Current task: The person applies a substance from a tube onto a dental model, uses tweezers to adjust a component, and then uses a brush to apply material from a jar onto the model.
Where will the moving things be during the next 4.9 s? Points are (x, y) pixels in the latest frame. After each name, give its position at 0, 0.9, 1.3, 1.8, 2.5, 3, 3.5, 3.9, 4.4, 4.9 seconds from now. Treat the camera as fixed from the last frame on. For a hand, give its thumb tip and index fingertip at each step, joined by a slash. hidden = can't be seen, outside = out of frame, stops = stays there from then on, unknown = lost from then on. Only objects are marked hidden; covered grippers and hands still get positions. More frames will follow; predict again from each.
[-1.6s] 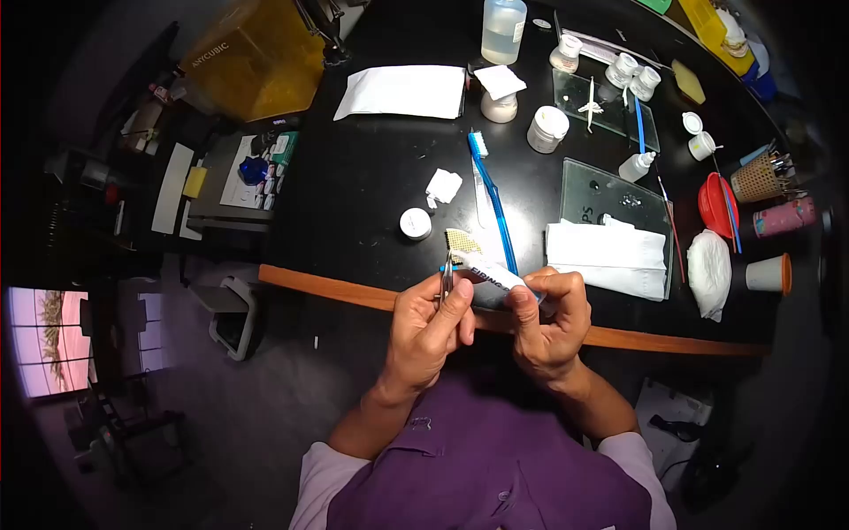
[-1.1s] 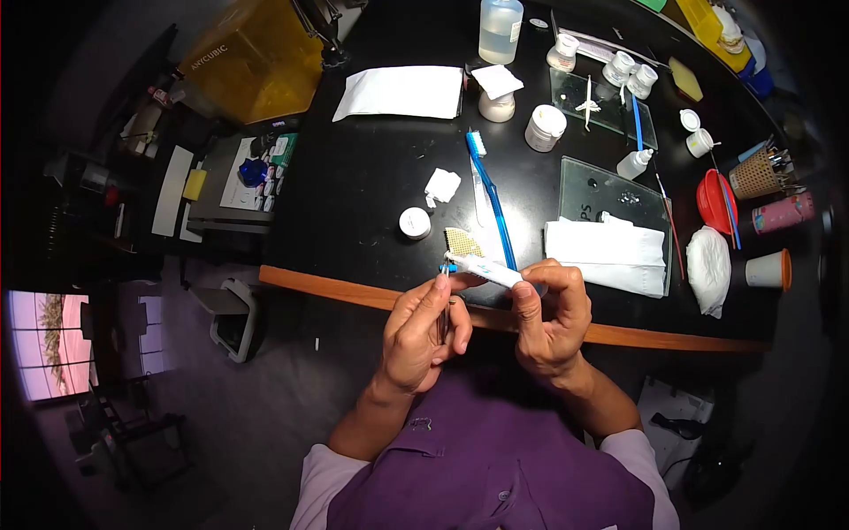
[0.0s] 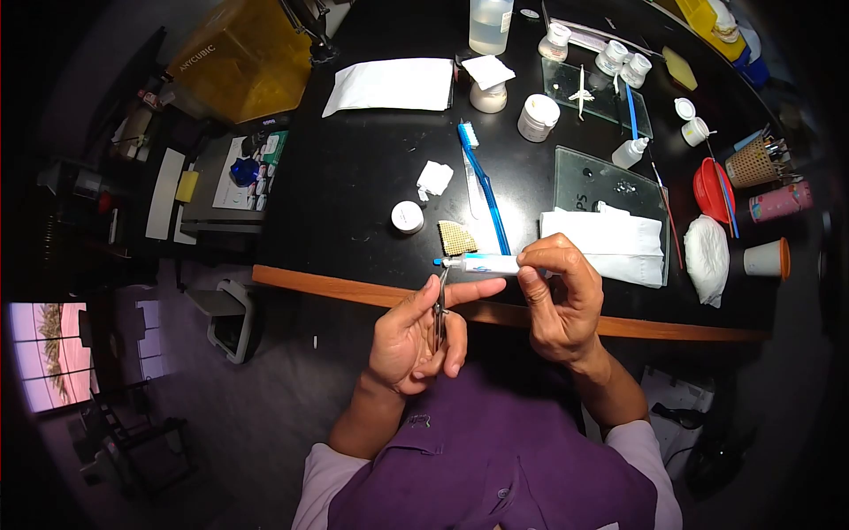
white and blue paste syringe tube: (487, 264) (489, 257) (480, 237) (490, 215) (521, 230) (512, 209) stops
metal tweezers: (440, 307) (425, 252) (432, 242) (428, 245) (437, 253) (432, 266) (466, 276) (527, 263) (520, 266) (520, 279)
beige honeycomb firing tray wedge: (456, 237) (456, 237) (456, 237) (456, 237) (456, 237) (456, 237) (456, 237) (456, 237) (463, 243) (477, 275)
small white dental crown: (446, 262) (436, 230) (442, 222) (438, 223) (451, 232) (442, 235) (463, 248) (514, 231) (502, 243) (496, 272)
left hand: (422, 275)/(493, 282) (425, 257)/(422, 267) (429, 251)/(435, 256) (424, 249)/(430, 261) (435, 262)/(434, 246) (432, 282)/(436, 256) (468, 291)/(460, 266) (451, 262)/(452, 217) (456, 260)/(457, 218) (473, 291)/(480, 234)
right hand: (515, 268)/(522, 263) (509, 261)/(518, 258) (496, 243)/(505, 241) (510, 233)/(510, 222) (538, 252)/(544, 235) (525, 233)/(536, 224) (461, 318)/(469, 286) (539, 278)/(532, 275) (535, 277)/(530, 283) (530, 287)/(535, 282)

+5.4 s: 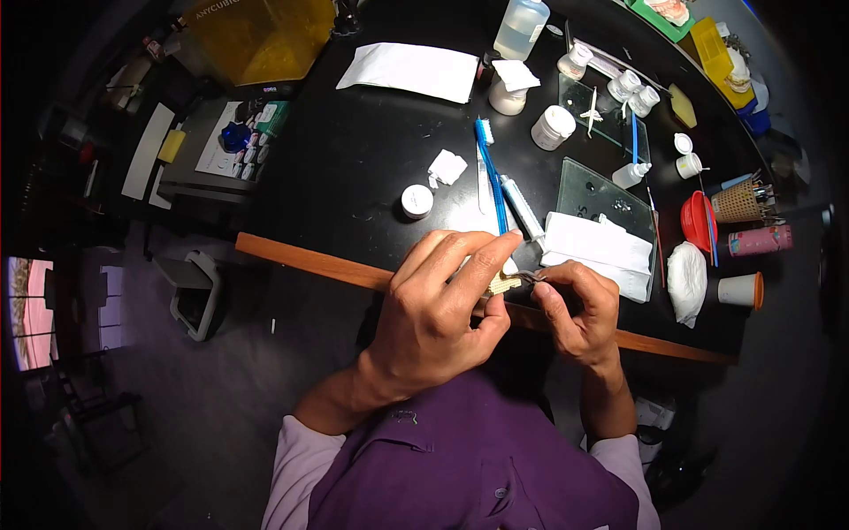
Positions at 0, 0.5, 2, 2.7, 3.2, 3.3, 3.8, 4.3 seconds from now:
left hand: (487, 293)/(517, 237) (490, 292)/(514, 238) (496, 295)/(502, 252) stops
right hand: (535, 289)/(541, 280) (534, 288)/(540, 281) (540, 283)/(547, 283) (537, 283)/(549, 286) (540, 285)/(552, 289) (539, 285)/(552, 288) (547, 287)/(558, 290) (543, 287)/(562, 294)

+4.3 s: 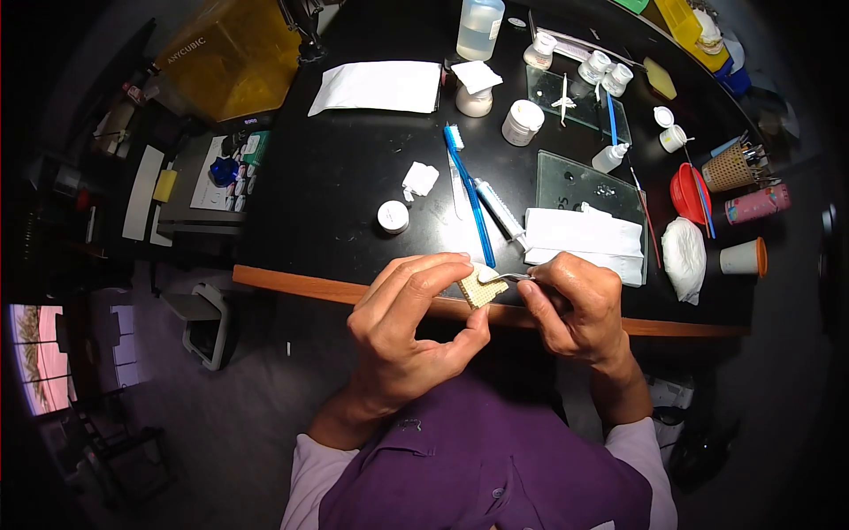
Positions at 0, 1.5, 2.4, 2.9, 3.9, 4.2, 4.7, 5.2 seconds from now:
metal tweezers: (516, 277) (524, 254) (509, 273) stops
beige honeycomb firing tray wedge: (482, 288) (459, 285) (461, 281) (460, 280) (459, 279) (459, 279) (457, 276) (465, 266)
small white dental crown: (486, 274) (459, 277) (461, 278) (462, 277) (463, 277) (463, 278) (458, 272) (471, 259)
left hand: (477, 307)/(469, 266) (463, 304)/(438, 276) (463, 301)/(441, 281) (460, 296)/(444, 280) (459, 298)/(443, 279) (460, 299)/(443, 279) (464, 295)/(437, 269) (476, 284)/(449, 252)
right hand: (523, 286)/(542, 290) (538, 277)/(536, 265) (501, 288)/(505, 261) (475, 286)/(481, 258) (474, 283)/(477, 262) (475, 285)/(481, 261) (502, 274)/(503, 254) (496, 275)/(498, 255)

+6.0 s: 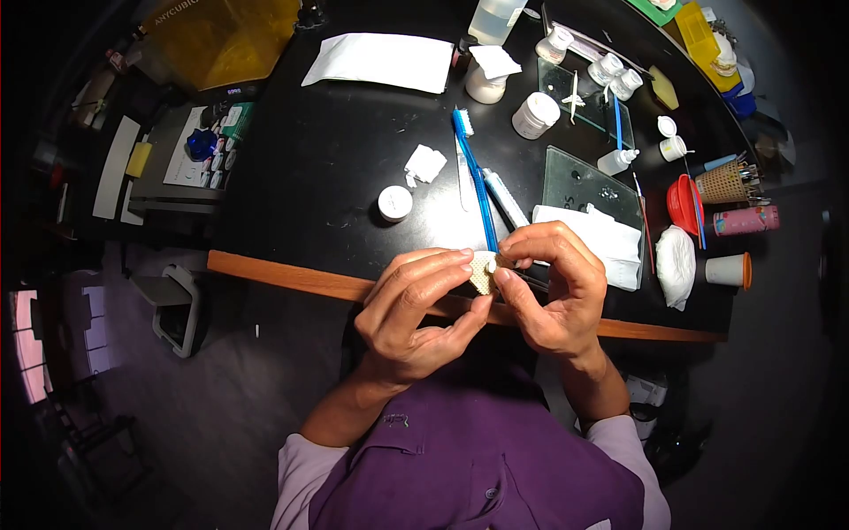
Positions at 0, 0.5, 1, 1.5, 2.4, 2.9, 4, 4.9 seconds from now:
beige honeycomb firing tray wedge: (483, 273) (484, 272) (485, 274) (481, 272) (448, 270) (467, 270) (432, 281) (432, 290)
small white dental crown: (492, 268) (493, 267) (494, 270) (486, 267) (454, 268) (472, 265) (435, 273) (433, 283)
left hand: (484, 293)/(465, 268) (486, 293)/(467, 267) (485, 297)/(469, 270) (477, 297)/(451, 256) (439, 289)/(439, 234) (458, 291)/(448, 236) (438, 298)/(399, 273) (438, 314)/(395, 277)
right hand: (501, 271)/(508, 257) (502, 277)/(506, 260) (500, 279)/(507, 260) (512, 275)/(519, 252) (525, 262)/(529, 250) (524, 270)/(528, 259) (482, 187)/(486, 182) (464, 157)/(473, 143)

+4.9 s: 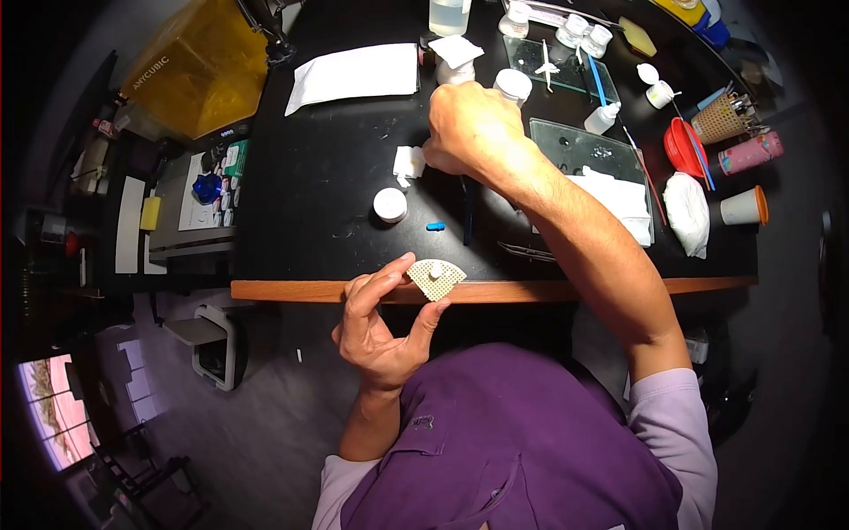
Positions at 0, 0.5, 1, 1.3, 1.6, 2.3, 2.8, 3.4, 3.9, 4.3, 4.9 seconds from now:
beige honeycomb firing tray wedge: (435, 278) (448, 274) (482, 261) (490, 268) (491, 270) (492, 273) (492, 275) (493, 275) (493, 275) (492, 273) (479, 253)
small white dental crown: (435, 272) (449, 266) (487, 259) (496, 268) (496, 271) (498, 275) (498, 276) (498, 277) (498, 278) (497, 274) (478, 250)
metal scalpel: hidden hidden (574, 210) (597, 197) (592, 204) (566, 216) (558, 217) (559, 217) (559, 217) (566, 218) (580, 242)
left hand: (447, 301)/(396, 272) (456, 298)/(404, 258) (479, 291)/(450, 235) (483, 291)/(463, 236) (480, 295)/(462, 233) (482, 294)/(468, 233) (481, 292)/(474, 235) unknown
right hand: (447, 148)/(453, 132) (473, 120)/(492, 133) (603, 220)/(581, 211) (610, 214)/(595, 192) (618, 192)/(606, 192) (586, 198)/(570, 205) (576, 195)/(562, 204) (576, 197)/(562, 204) (575, 197)/(563, 206) (586, 195)/(572, 204) (603, 234)/(595, 223)

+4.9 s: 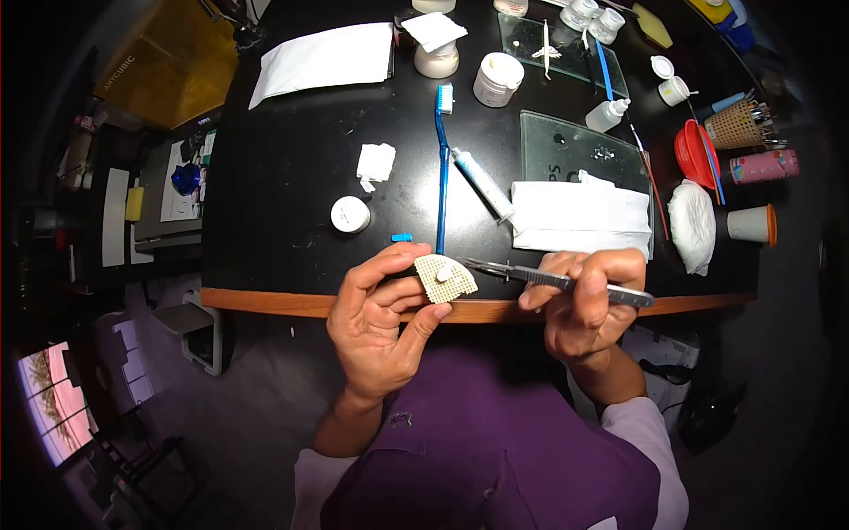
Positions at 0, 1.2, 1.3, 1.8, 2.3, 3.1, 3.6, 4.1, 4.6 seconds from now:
metal scalpel: (560, 282) (532, 320) (530, 319) (526, 323) (528, 321) (518, 305) stops
right hand: (589, 277)/(583, 257) (521, 343)/(538, 318) (521, 344)/(537, 320) (513, 350)/(531, 323) (517, 350)/(535, 323) (526, 338)/(531, 314) (536, 333)/(536, 310) stops

